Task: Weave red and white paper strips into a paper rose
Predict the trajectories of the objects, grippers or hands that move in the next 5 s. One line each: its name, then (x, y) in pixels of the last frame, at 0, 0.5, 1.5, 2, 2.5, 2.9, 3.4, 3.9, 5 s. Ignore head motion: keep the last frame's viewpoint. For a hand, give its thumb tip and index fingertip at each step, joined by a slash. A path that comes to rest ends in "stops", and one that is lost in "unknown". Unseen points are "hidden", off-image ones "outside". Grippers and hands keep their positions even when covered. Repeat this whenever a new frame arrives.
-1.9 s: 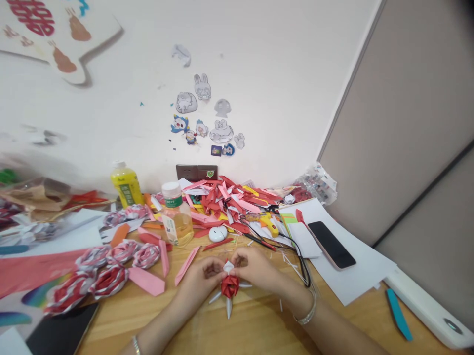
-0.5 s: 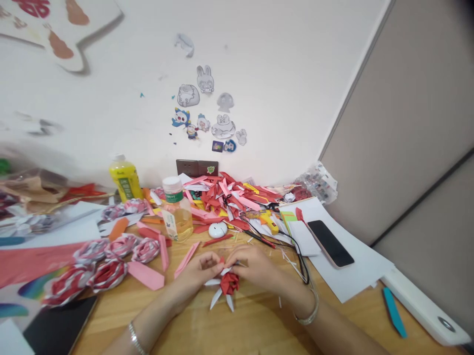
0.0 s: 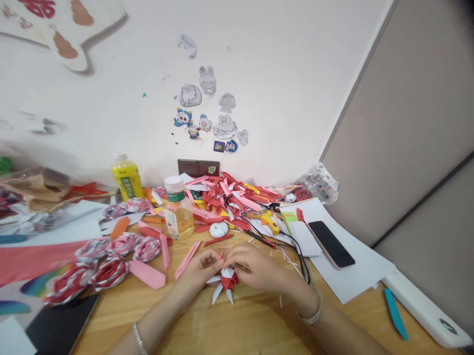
red and white paper rose: (228, 280) (228, 282) (229, 268) (230, 264) (230, 269) (231, 271) (230, 289) stops
left hand: (230, 261)/(222, 266) (229, 261)/(223, 268) (227, 257)/(227, 251) (225, 262)/(227, 254) (224, 263)/(225, 258) (227, 263)/(225, 263) (232, 269)/(222, 272) (231, 271)/(223, 275) (229, 277)/(226, 282)
right hand: (238, 266)/(220, 273) (234, 271)/(222, 282) (232, 255)/(230, 253) (229, 257)/(227, 254) (227, 261)/(232, 259) (229, 262)/(234, 258) (225, 271)/(233, 268) (226, 278)/(230, 273) (232, 275)/(228, 278)

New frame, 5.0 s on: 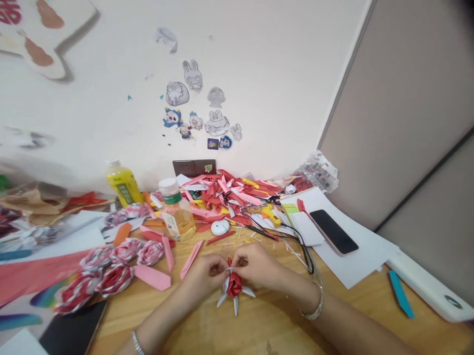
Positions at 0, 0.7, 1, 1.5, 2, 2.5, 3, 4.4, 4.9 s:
red and white paper rose: (233, 284) (230, 286) (230, 287) (233, 284) (232, 285) (232, 268) (230, 267) (233, 282) (234, 283)
left hand: (232, 273)/(230, 278) (228, 262)/(223, 269) (229, 262)/(223, 269) (230, 261)/(224, 270) (229, 260)/(222, 269) (223, 252)/(223, 257) (227, 256)/(228, 252) (231, 267)/(226, 274) (232, 273)/(228, 275)
right hand: (236, 270)/(232, 274) (229, 271)/(225, 276) (230, 274)/(223, 284) (241, 272)/(223, 283) (233, 276)/(225, 289) (231, 256)/(229, 253) (230, 255)/(230, 252) (232, 272)/(231, 270) (230, 273)/(228, 271)

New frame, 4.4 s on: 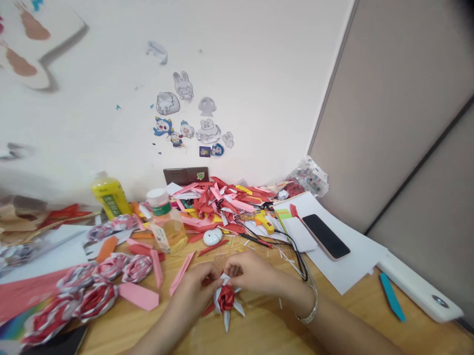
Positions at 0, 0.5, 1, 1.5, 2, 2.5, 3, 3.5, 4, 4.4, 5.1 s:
red and white paper rose: (226, 296) (227, 297) (226, 299) (224, 301) (220, 294) (222, 294) (221, 281) (230, 275) (223, 277) (225, 281) (223, 294)
left hand: (224, 279)/(219, 287) (224, 286)/(220, 288) (224, 288)/(224, 295) (219, 276)/(221, 290) (221, 271)/(212, 279) (222, 274)/(212, 283) (215, 263)/(207, 274) (218, 268)/(215, 275) (217, 270)/(219, 265) (218, 271)/(218, 274) (224, 271)/(217, 279)
right hand: (225, 285)/(224, 282) (223, 286)/(221, 283) (228, 286)/(222, 289) (228, 284)/(219, 287) (224, 282)/(215, 289) (229, 279)/(216, 293) (231, 264)/(220, 276) (228, 261)/(226, 255) (223, 265)/(220, 263) (220, 271)/(219, 270) (222, 276)/(227, 275)

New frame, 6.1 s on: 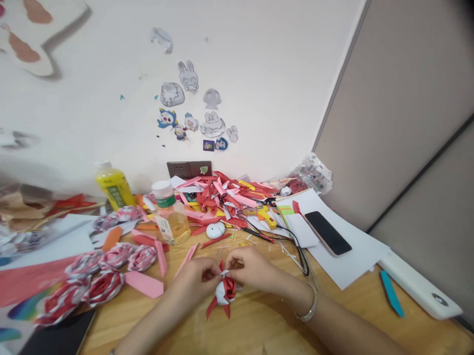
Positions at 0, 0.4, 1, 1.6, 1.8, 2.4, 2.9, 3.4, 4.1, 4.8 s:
red and white paper rose: (226, 290) (228, 293) (226, 289) (226, 294) (227, 294) (226, 276) (236, 269) (227, 278) (228, 281) (228, 286)
left hand: (224, 274)/(222, 285) (224, 278)/(220, 291) (227, 269)/(224, 273) (229, 269)/(221, 276) (227, 269)/(220, 276) (217, 257)/(213, 263) (221, 264)/(221, 264) (228, 263)/(224, 260) (222, 264)/(220, 263) (226, 264)/(223, 277)
right hand: (225, 276)/(225, 276) (228, 278)/(227, 282) (227, 275)/(224, 279) (224, 280)/(220, 288) (224, 280)/(227, 292) (227, 260)/(220, 271) (230, 257)/(229, 257) (224, 264)/(226, 261) (224, 268)/(226, 263) (223, 272)/(227, 267)

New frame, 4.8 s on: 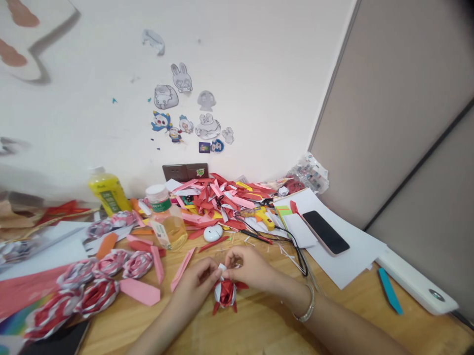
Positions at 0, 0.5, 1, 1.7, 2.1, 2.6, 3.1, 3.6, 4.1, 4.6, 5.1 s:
red and white paper rose: (226, 291) (228, 290) (230, 293) (229, 294) (230, 293) (226, 297) (227, 295) (226, 292) (226, 275) (236, 280) (229, 285)
left hand: (224, 268)/(221, 281) (227, 275)/(225, 280) (227, 278)/(224, 283) (230, 278)/(222, 286) (225, 271)/(224, 279) (225, 273)/(218, 280) (226, 272)/(219, 280) (226, 270)/(217, 277) (219, 262)/(214, 270) (226, 275)/(225, 275) (229, 268)/(226, 262)
right hand: (221, 276)/(225, 270) (223, 275)/(227, 272) (228, 278)/(228, 277) (229, 279)/(228, 281) (227, 278)/(225, 280) (224, 285)/(221, 292) (222, 278)/(227, 294) (221, 280)/(230, 295) (235, 242)/(229, 248) (230, 263)/(228, 261) (226, 267)/(223, 267)

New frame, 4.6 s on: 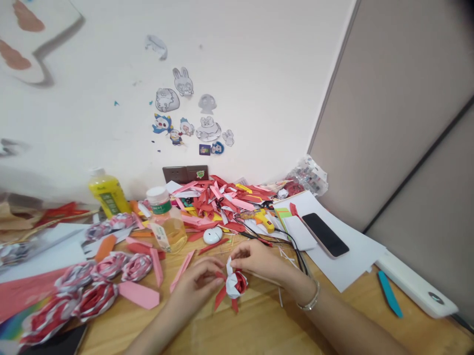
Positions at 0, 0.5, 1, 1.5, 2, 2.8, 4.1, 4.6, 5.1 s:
red and white paper rose: (236, 283) (229, 288) (224, 280) (224, 283) (223, 285) (224, 286) (230, 299) (230, 302) (228, 296)
left hand: (226, 278)/(225, 277) (229, 271)/(226, 265) (220, 268)/(216, 265) (222, 269)/(215, 268) (220, 271)/(217, 268) (220, 271)/(216, 270) (231, 281)/(223, 293) (227, 285)/(224, 295) (224, 270)/(226, 275)
right hand: (230, 265)/(228, 264) (226, 269)/(223, 269) (221, 267)/(218, 266) (222, 270)/(220, 267) (222, 269)/(222, 267) (222, 271)/(222, 269) (232, 284)/(226, 284) (228, 288)/(223, 286) (229, 280)/(222, 283)

